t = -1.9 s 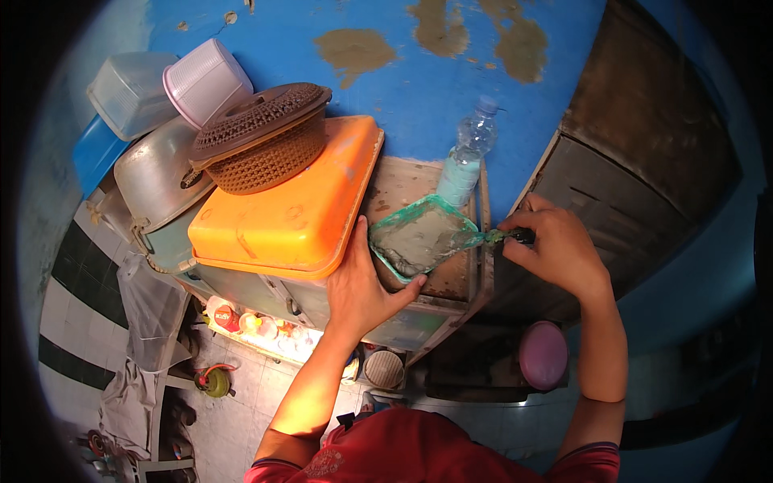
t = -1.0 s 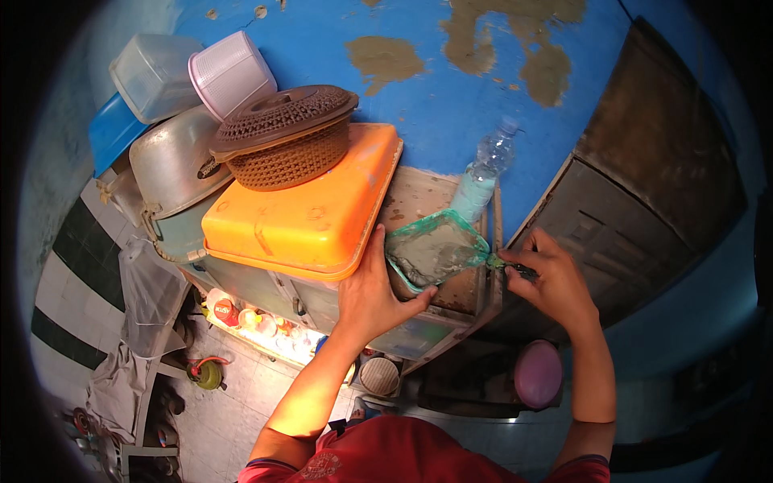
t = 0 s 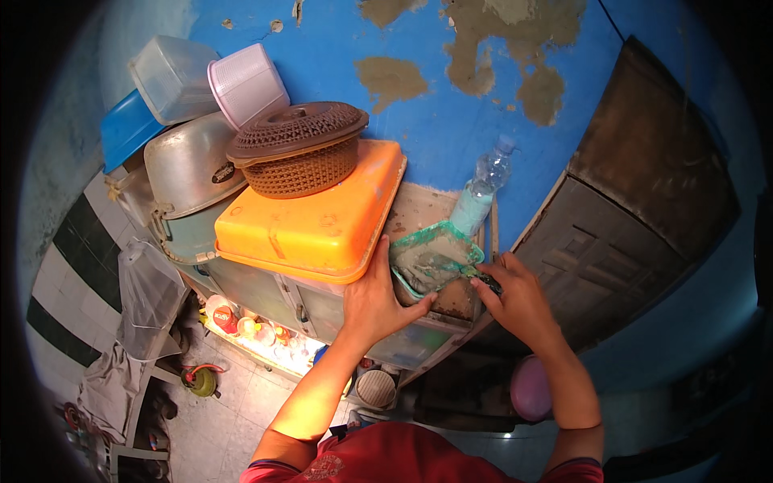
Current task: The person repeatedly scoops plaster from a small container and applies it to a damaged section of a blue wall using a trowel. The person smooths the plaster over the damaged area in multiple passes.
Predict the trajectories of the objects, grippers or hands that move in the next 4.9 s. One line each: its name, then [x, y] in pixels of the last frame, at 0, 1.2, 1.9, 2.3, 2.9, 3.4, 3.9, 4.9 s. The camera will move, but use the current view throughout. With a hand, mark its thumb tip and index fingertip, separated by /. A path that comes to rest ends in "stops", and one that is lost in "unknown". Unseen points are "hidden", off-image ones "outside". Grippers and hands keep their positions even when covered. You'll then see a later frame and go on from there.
small trowel with black handle: [463, 270] [494, 238] [430, 10] outside outside outside outside outside
left hand: [428, 298]/[381, 234] [437, 296]/[386, 237] [444, 302]/[393, 240] [447, 303]/[397, 243] stops
right hand: [477, 284]/[482, 267] [516, 262]/[517, 247] [463, 19]/[462, 35] outside outside outside outside outside

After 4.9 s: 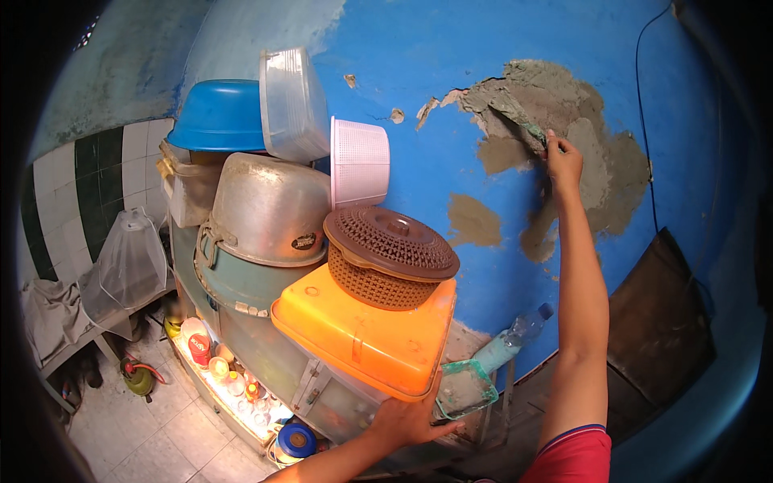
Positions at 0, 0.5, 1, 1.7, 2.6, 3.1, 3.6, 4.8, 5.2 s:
small trowel with black handle: [528, 128] [513, 131] [508, 129] [523, 142] [548, 149] [498, 115] [519, 130] [534, 131] [528, 151]
right hand: [546, 129]/[542, 144] [530, 131]/[527, 144] [525, 132]/[522, 145] [540, 148]/[536, 160] [564, 157]/[558, 166] [512, 136]/[513, 122] [534, 154]/[532, 138] [547, 167]/[546, 146] [543, 189]/[533, 165]

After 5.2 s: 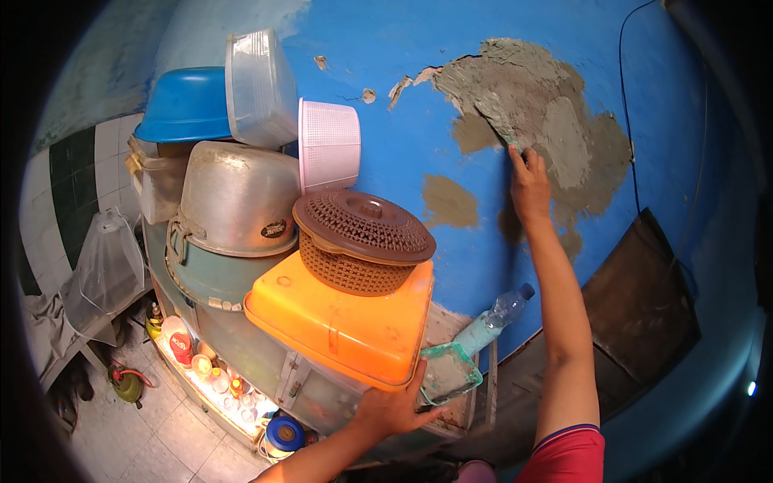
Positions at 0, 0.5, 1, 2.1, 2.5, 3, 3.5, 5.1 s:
small trowel with black handle: [505, 130] [487, 114] [482, 107] [504, 119] [511, 142] [528, 306] [493, 388] [463, 383]
left hand: [444, 410]/[421, 359] [445, 409]/[421, 358] [445, 407]/[422, 353] [447, 410]/[423, 358] [444, 409]/[418, 357] [434, 409]/[407, 345] [426, 404]/[399, 338] [424, 404]/[401, 340]
right hand: [520, 169]/[510, 145] [505, 149]/[495, 127] [502, 139]/[489, 118] [519, 153]/[512, 132] [526, 178]/[518, 158] [539, 335]/[545, 316] [511, 407]/[513, 391] [469, 393]/[475, 392]

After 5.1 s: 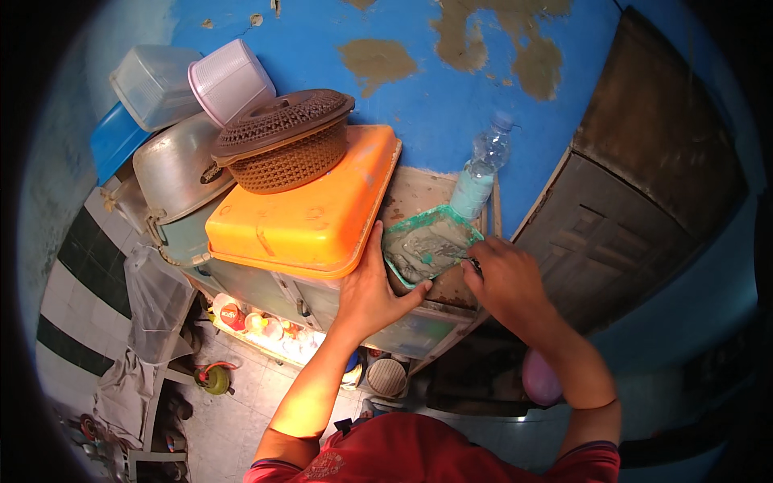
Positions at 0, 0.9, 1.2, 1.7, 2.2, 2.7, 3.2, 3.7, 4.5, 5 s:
small trowel with black handle: [459, 254] [472, 259] [461, 268] [454, 277] [457, 271] [469, 263] [489, 253] [503, 151] outside outside
left hand: [423, 287]/[372, 221] [425, 292]/[372, 223] [424, 292]/[372, 223] [426, 290]/[371, 223] [428, 289]/[370, 221] [431, 289]/[373, 221] [430, 283]/[374, 216] [433, 279]/[378, 226] [440, 285]/[389, 230] [436, 285]/[387, 231]
right hand: [469, 264]/[478, 261] [494, 269]/[497, 256] [475, 284]/[479, 269] [471, 295]/[473, 275] [476, 287]/[479, 273] [484, 278]/[489, 265] [503, 270]/[510, 254] [522, 180]/[529, 166] outside outside

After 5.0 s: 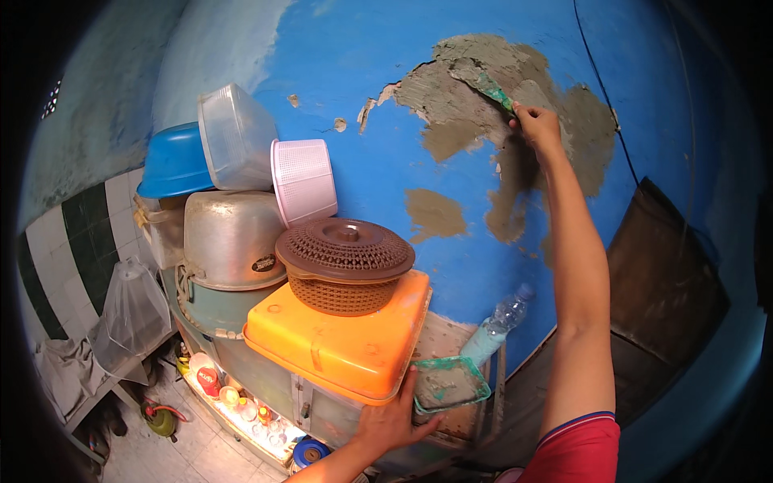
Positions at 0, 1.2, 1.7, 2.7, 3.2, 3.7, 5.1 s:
small trowel with black handle: [496, 93] [518, 94] [509, 93] [489, 71] [514, 72] [523, 90] [508, 66]
right hand: [512, 103]/[511, 117] [534, 105]/[533, 115] [520, 101]/[523, 116] [517, 95]/[502, 76] [537, 99]/[525, 79] [547, 114]/[534, 96] [525, 95]/[514, 73]

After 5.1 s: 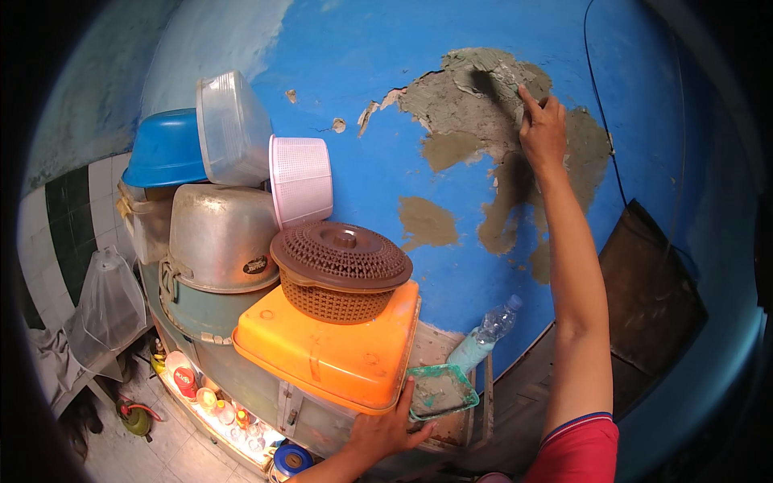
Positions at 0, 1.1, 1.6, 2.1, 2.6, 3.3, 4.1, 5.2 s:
small trowel with black handle: [513, 82] [531, 91] [525, 98] [516, 106] [484, 102] [468, 88] [491, 102] [518, 105]
right hand: [527, 112]/[518, 90] [549, 116]/[539, 96] [538, 125]/[532, 105] [522, 137]/[521, 115] [481, 130]/[488, 110] [462, 121]/[471, 100] [489, 133]/[495, 113] [520, 136]/[524, 116]

